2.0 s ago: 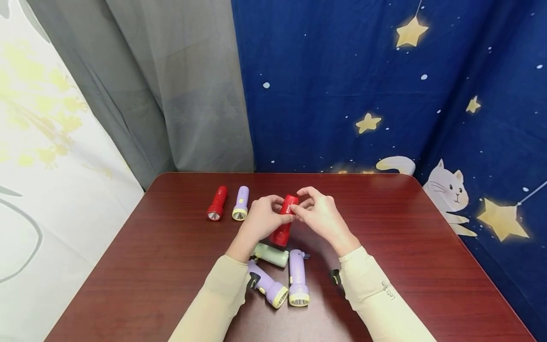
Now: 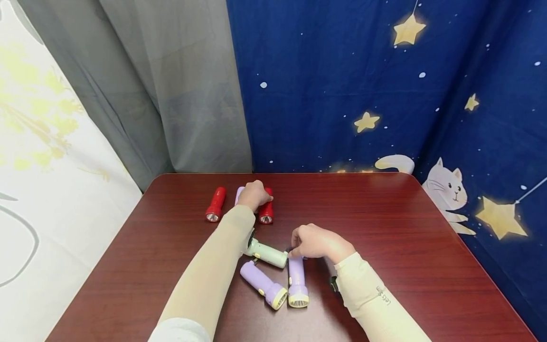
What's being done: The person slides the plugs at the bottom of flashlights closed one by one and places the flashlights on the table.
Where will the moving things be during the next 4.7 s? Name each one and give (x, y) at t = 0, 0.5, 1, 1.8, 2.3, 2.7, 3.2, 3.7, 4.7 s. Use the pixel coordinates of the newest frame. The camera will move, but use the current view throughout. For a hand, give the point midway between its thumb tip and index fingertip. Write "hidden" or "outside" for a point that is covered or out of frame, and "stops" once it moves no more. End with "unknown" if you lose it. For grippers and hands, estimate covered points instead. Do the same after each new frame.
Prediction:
purple flashlight with yellow rim: (297, 278) (297, 278) (297, 278) (310, 277) (312, 256) (302, 236) (291, 233) stops
left hand: (262, 199) (269, 208) (268, 208) (269, 202) (279, 215) (294, 227) (291, 223) (285, 222) (285, 224)
right hand: (288, 255) (288, 256) (288, 257) (297, 256) (300, 235) (294, 214) (288, 210) (283, 211) (283, 216)

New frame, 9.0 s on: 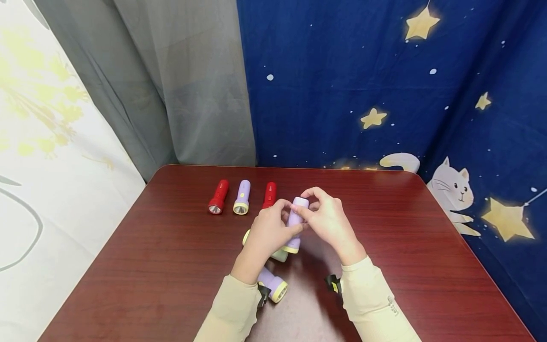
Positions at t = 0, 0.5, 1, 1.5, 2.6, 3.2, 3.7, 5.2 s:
purple flashlight with yellow rim: (295, 225) (295, 224) (288, 208) (285, 202) (295, 194) (292, 205) (290, 206) (294, 197)
left hand: (295, 218) (294, 217) (285, 202) (282, 196) (292, 189) (290, 199) (291, 212) (301, 201)
right hand: (292, 204) (293, 202) (294, 199) (293, 205) (288, 241) (288, 244) (289, 245) (278, 256)

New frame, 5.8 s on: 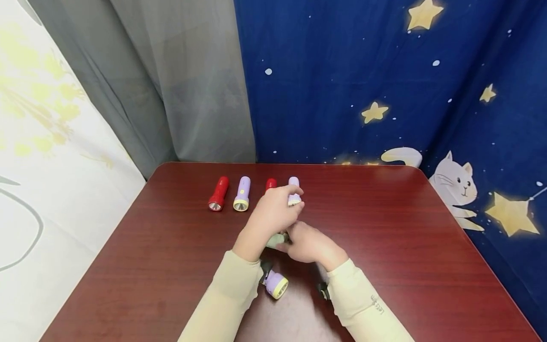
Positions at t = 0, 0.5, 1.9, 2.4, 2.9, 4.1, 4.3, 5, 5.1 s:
pale green flashlight: (270, 239) (277, 220) (285, 213) stops
left hand: (298, 200) (283, 213) (286, 212) (288, 214) (284, 215) (286, 220) stops
right hand: (275, 241) (284, 221) (289, 200) (292, 200) (288, 204) stops

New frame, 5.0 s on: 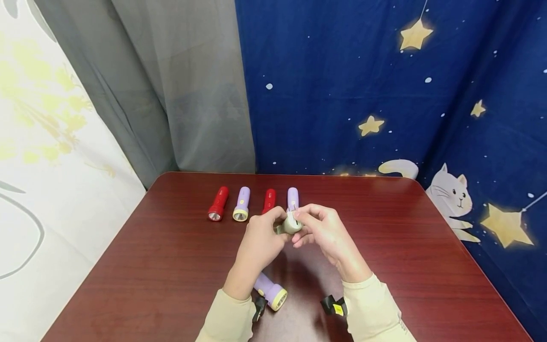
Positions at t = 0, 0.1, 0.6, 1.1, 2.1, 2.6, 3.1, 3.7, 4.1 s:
left hand: (285, 228) (285, 228) (283, 228) (279, 224) (285, 225) (283, 216) stops
right hand: (288, 217) (288, 217) (287, 217) (283, 215) (286, 212) (283, 214) (284, 220) (277, 229) (285, 224)

